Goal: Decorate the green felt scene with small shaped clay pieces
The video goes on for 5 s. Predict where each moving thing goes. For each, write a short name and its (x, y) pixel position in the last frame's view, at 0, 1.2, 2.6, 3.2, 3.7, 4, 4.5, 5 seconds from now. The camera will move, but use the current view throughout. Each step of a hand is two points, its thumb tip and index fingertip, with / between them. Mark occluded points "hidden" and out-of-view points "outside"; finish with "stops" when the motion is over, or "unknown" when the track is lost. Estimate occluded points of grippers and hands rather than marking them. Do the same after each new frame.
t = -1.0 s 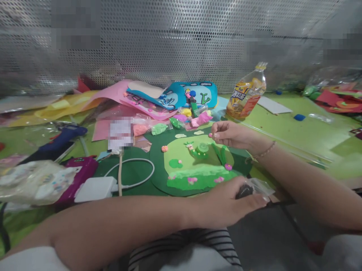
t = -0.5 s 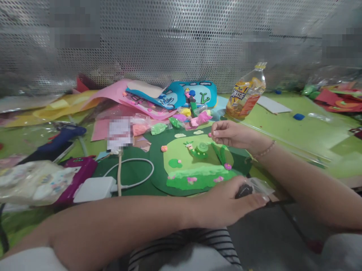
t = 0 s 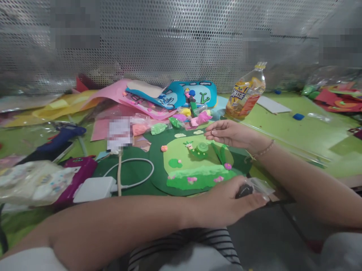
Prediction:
right hand: (212, 135)/(208, 130) (213, 131)/(214, 131) (213, 132)/(213, 129) (211, 137)/(211, 136) (214, 148)/(216, 146) (214, 151)/(215, 149) (213, 154)/(215, 151) (213, 154)/(215, 151)

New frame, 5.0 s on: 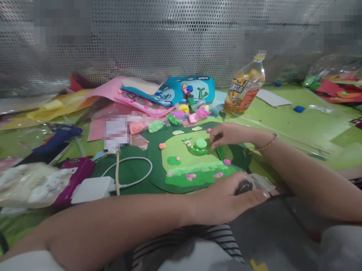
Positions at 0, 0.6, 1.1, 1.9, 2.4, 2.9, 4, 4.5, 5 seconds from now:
small clear plastic bag of black clay: (251, 184) (250, 185) (251, 185) (251, 185) (251, 185) (251, 185) (252, 189) (264, 206) (263, 205)
left hand: (271, 191)/(258, 195) (271, 192)/(257, 194) (272, 194)/(255, 196) (271, 193)/(257, 196) (271, 193)/(257, 193) (271, 193)/(256, 197) (276, 199)/(252, 198) (287, 223)/(254, 202) (285, 224)/(255, 201)
right hand: (212, 150)/(213, 147) (212, 150)/(212, 148) (212, 150)/(212, 148) (212, 149)/(212, 148) (213, 149)/(213, 148) (214, 147)/(213, 147) (212, 144)/(212, 145) (212, 147)/(214, 146) (212, 141)/(212, 142)

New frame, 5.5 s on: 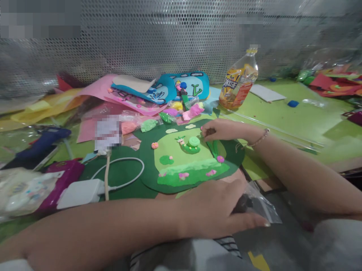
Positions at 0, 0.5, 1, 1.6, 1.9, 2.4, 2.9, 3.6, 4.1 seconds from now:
right hand: (206, 140)/(207, 140) (204, 145)/(209, 136) (206, 150)/(209, 140) (203, 147)/(209, 140) (203, 146)/(208, 140) (204, 149)/(208, 140) (207, 140)/(207, 138) (208, 140)/(209, 138) (204, 143)/(209, 137)

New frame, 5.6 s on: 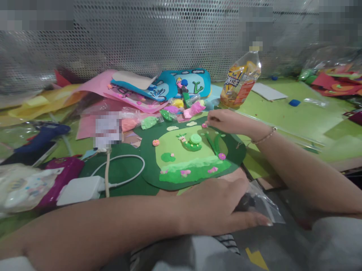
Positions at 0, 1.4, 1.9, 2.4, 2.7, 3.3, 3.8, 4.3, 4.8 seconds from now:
small clear plastic bag of black clay: (256, 203) (231, 168) (229, 163) (233, 170) (242, 181) (256, 205) stops
left hand: (279, 225)/(248, 198) (239, 165)/(231, 177) (239, 163)/(232, 175) (245, 170)/(236, 180) (260, 189)/(241, 192) (282, 230)/(254, 207) stops
right hand: (206, 124)/(211, 126) (234, 165)/(221, 166) (233, 161)/(225, 162) (223, 122)/(222, 123) (204, 135)/(203, 136) (203, 138)/(198, 139) (204, 141)/(199, 140) (202, 137)/(205, 138) (206, 128)/(201, 128)

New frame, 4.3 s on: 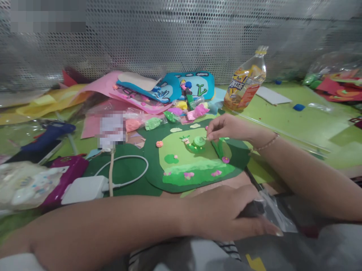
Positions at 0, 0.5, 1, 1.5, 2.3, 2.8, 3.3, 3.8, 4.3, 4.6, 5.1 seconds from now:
left hand: (293, 236)/(259, 215) (292, 236)/(260, 214) (291, 235)/(257, 212) (292, 236)/(269, 210) (287, 236)/(257, 211) (290, 241)/(263, 213) stops
right hand: (208, 140)/(210, 140) (212, 131)/(207, 131) (217, 126)/(215, 128) (223, 123)/(224, 124) (218, 122)/(215, 122) (209, 126)/(210, 126) (211, 130)/(214, 130) (212, 130)/(214, 129) (210, 130)/(206, 129) (210, 130)/(208, 129) (212, 131)/(212, 130)

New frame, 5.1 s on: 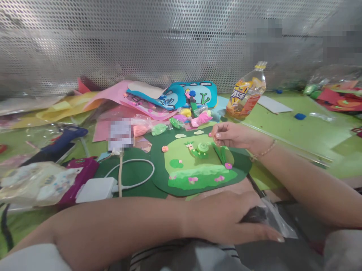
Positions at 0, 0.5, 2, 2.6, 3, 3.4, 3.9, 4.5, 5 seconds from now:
right hand: (215, 137)/(215, 137) (213, 137)/(211, 139) (215, 139)/(215, 137) (212, 137)/(210, 134) (215, 136)/(211, 132) (213, 135)/(205, 128) (214, 138)/(208, 133) (213, 142)/(210, 143) (213, 144)/(210, 144)

